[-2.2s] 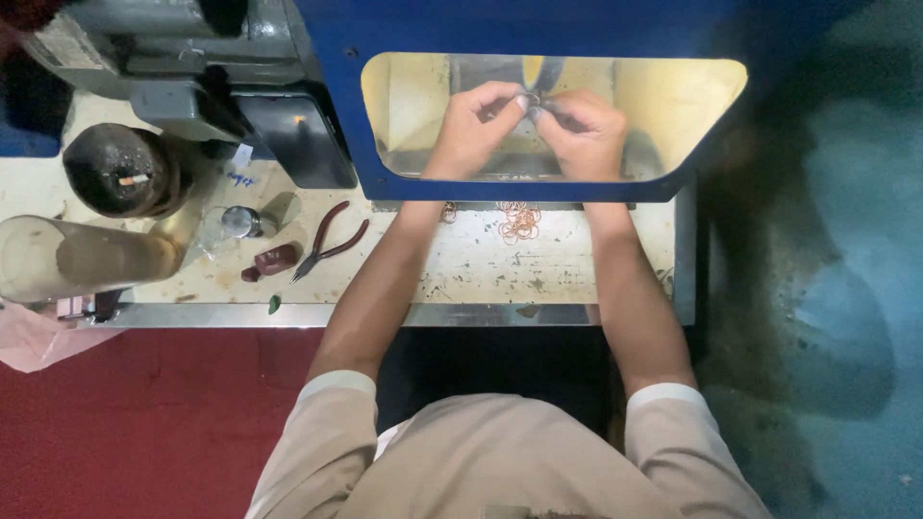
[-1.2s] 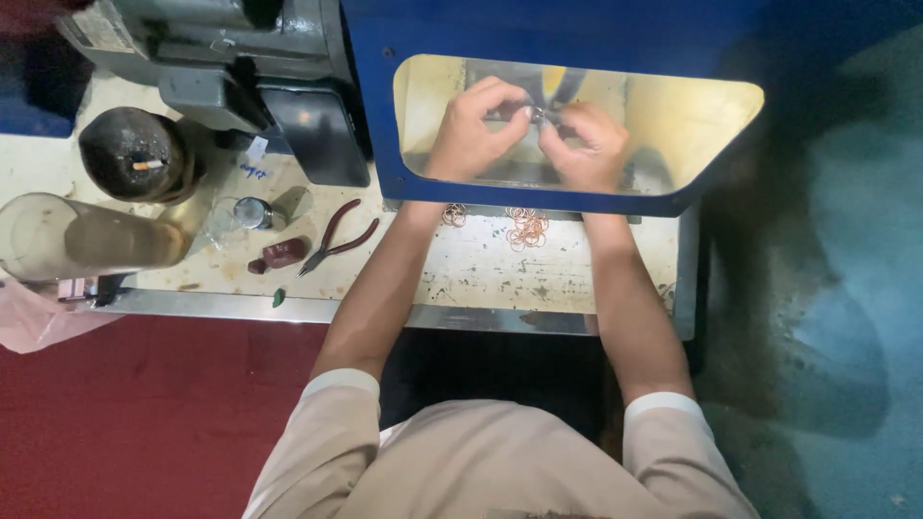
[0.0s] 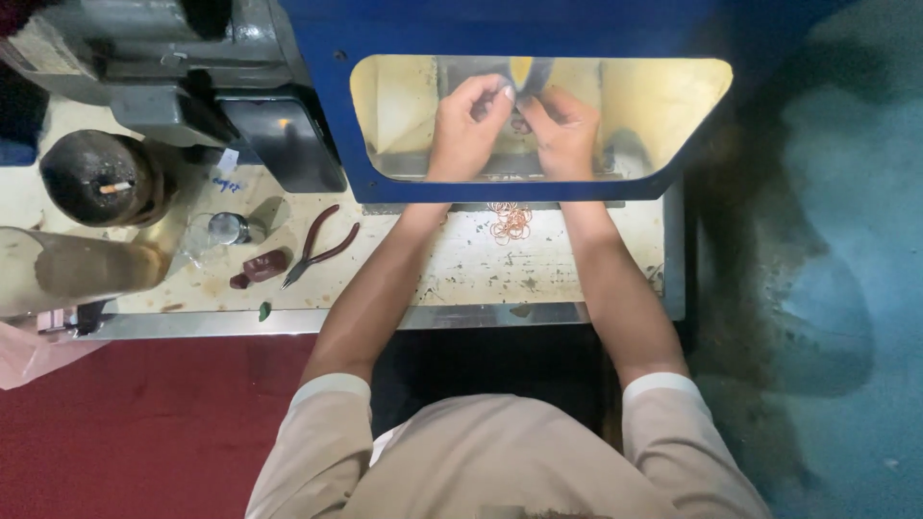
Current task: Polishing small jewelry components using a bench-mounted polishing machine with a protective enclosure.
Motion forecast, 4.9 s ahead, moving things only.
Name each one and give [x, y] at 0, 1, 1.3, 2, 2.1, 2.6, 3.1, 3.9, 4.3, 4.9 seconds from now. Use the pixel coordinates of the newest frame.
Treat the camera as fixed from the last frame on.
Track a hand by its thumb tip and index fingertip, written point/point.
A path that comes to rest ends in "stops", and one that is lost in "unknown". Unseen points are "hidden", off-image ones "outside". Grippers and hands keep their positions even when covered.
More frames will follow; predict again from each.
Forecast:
small metal ring: [515, 97] [518, 96] [519, 98] [490, 283] [496, 305] [492, 301] [489, 312] [485, 285] [518, 111] [522, 95]
left hand: [507, 94]/[513, 90] [514, 95]/[517, 102] [518, 98]/[527, 91] [473, 77]/[481, 67] [474, 78]/[482, 72] [474, 73]/[486, 77] [472, 86]/[480, 77] [476, 79]/[482, 76] [508, 103]/[515, 104] [520, 97]/[516, 85]
right hand: [519, 94]/[520, 106] [523, 96]/[518, 99] [520, 96]/[518, 109] [493, 287]/[485, 277] [495, 298]/[480, 298] [495, 295]/[480, 291] [470, 314]/[483, 309] [471, 292]/[491, 287] [521, 122]/[523, 116] [521, 101]/[526, 106]

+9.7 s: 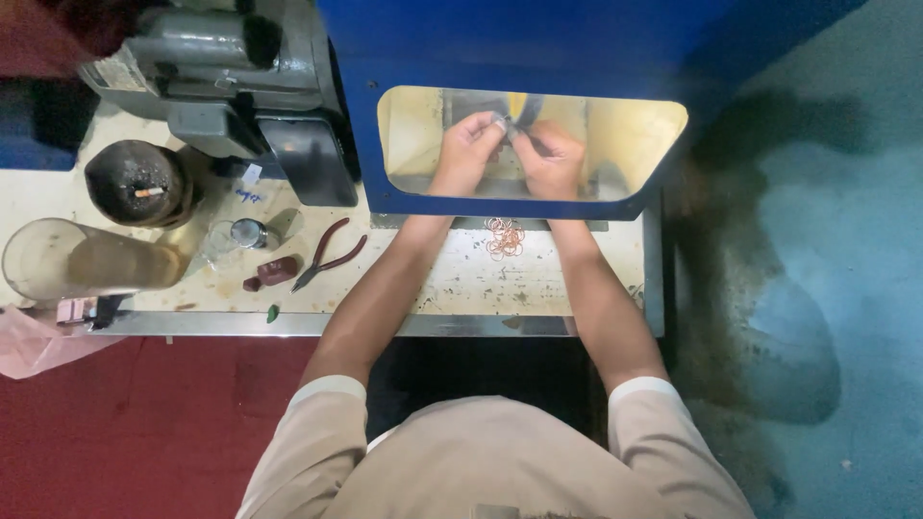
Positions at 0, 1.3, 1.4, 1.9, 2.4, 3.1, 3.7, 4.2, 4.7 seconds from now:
left hand: [504, 121]/[507, 118] [497, 120]/[504, 124] [497, 120]/[504, 122] [496, 116]/[501, 115] [506, 132]/[508, 119] [503, 124]/[510, 119] [510, 122]/[514, 117] [511, 128]/[512, 119] [445, 91]/[454, 97]
right hand: [512, 130]/[512, 137] [503, 130]/[506, 133] [503, 129]/[507, 134] [502, 125]/[506, 130] [508, 133]/[512, 139] [516, 125]/[519, 136] [514, 125]/[511, 135] [519, 124]/[520, 136] [464, 213]/[470, 214]

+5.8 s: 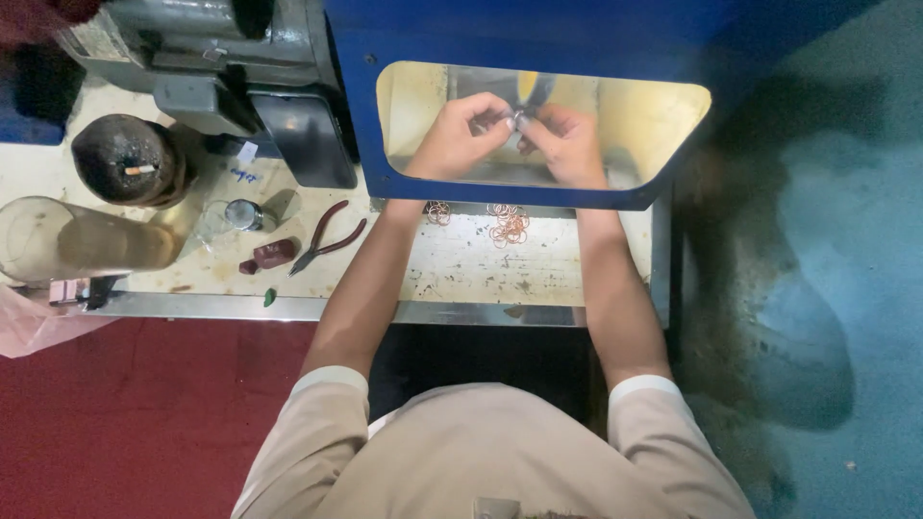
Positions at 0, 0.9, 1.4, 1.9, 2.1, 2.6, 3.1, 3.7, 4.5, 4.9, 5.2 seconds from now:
small metal ring: [518, 117] [519, 108] [518, 109] [524, 132] [525, 131] [519, 112] [477, 91] [446, 82] [468, 77] [472, 86] [488, 90]
small piece of polishing compound: hidden hidden hidden hidden hidden hidden hidden hidden [521, 116] [516, 114] [497, 163]
left hand: [512, 123]/[514, 125] [509, 105]/[517, 111] [510, 105]/[516, 111] [522, 137]/[523, 148] [524, 138]/[526, 147] [518, 104]/[524, 115] [476, 92]/[479, 97] [435, 69]/[426, 66] [458, 79]/[455, 71] [469, 88]/[468, 77] [488, 88]/[485, 84]
right hand: [519, 118]/[517, 124] [521, 107]/[520, 111] [518, 107]/[515, 106] [526, 136]/[517, 141] [528, 135]/[518, 145] [523, 115]/[527, 129] [522, 118]/[519, 108] [459, 86]/[450, 79] [516, 127]/[561, 87] [519, 116]/[565, 88] [493, 178]/[494, 159]

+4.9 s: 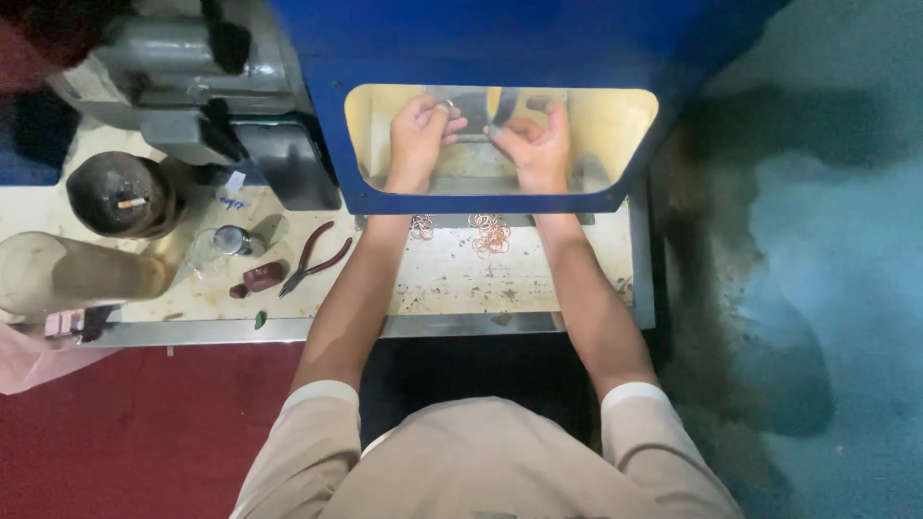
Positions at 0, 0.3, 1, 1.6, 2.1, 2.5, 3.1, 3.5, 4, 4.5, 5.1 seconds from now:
small metal ring: [447, 105] [461, 108] [494, 126] [492, 121] [488, 118] [495, 134] [494, 127] [494, 131] [490, 127] [497, 135] [494, 137]
small piece of polishing compound: [489, 128] [475, 176] hidden hidden hidden hidden hidden hidden hidden hidden hidden
left hand: [443, 107]/[443, 98] [460, 106]/[458, 102] [492, 123]/[491, 115] [490, 117]/[491, 113] [488, 116]/[490, 111] [494, 129]/[496, 125] [497, 125]/[496, 120] [492, 125]/[492, 122] [489, 128]/[491, 122] [496, 133]/[501, 129] [491, 138]/[491, 143]
right hand: [491, 130]/[533, 102] [472, 190]/[472, 172] [491, 131]/[499, 140] [491, 125]/[498, 127] [483, 119]/[488, 127] [495, 128]/[501, 134] [498, 126]/[504, 132] [499, 129]/[504, 131] [495, 132]/[491, 122] [505, 135]/[502, 133] [497, 144]/[495, 140]

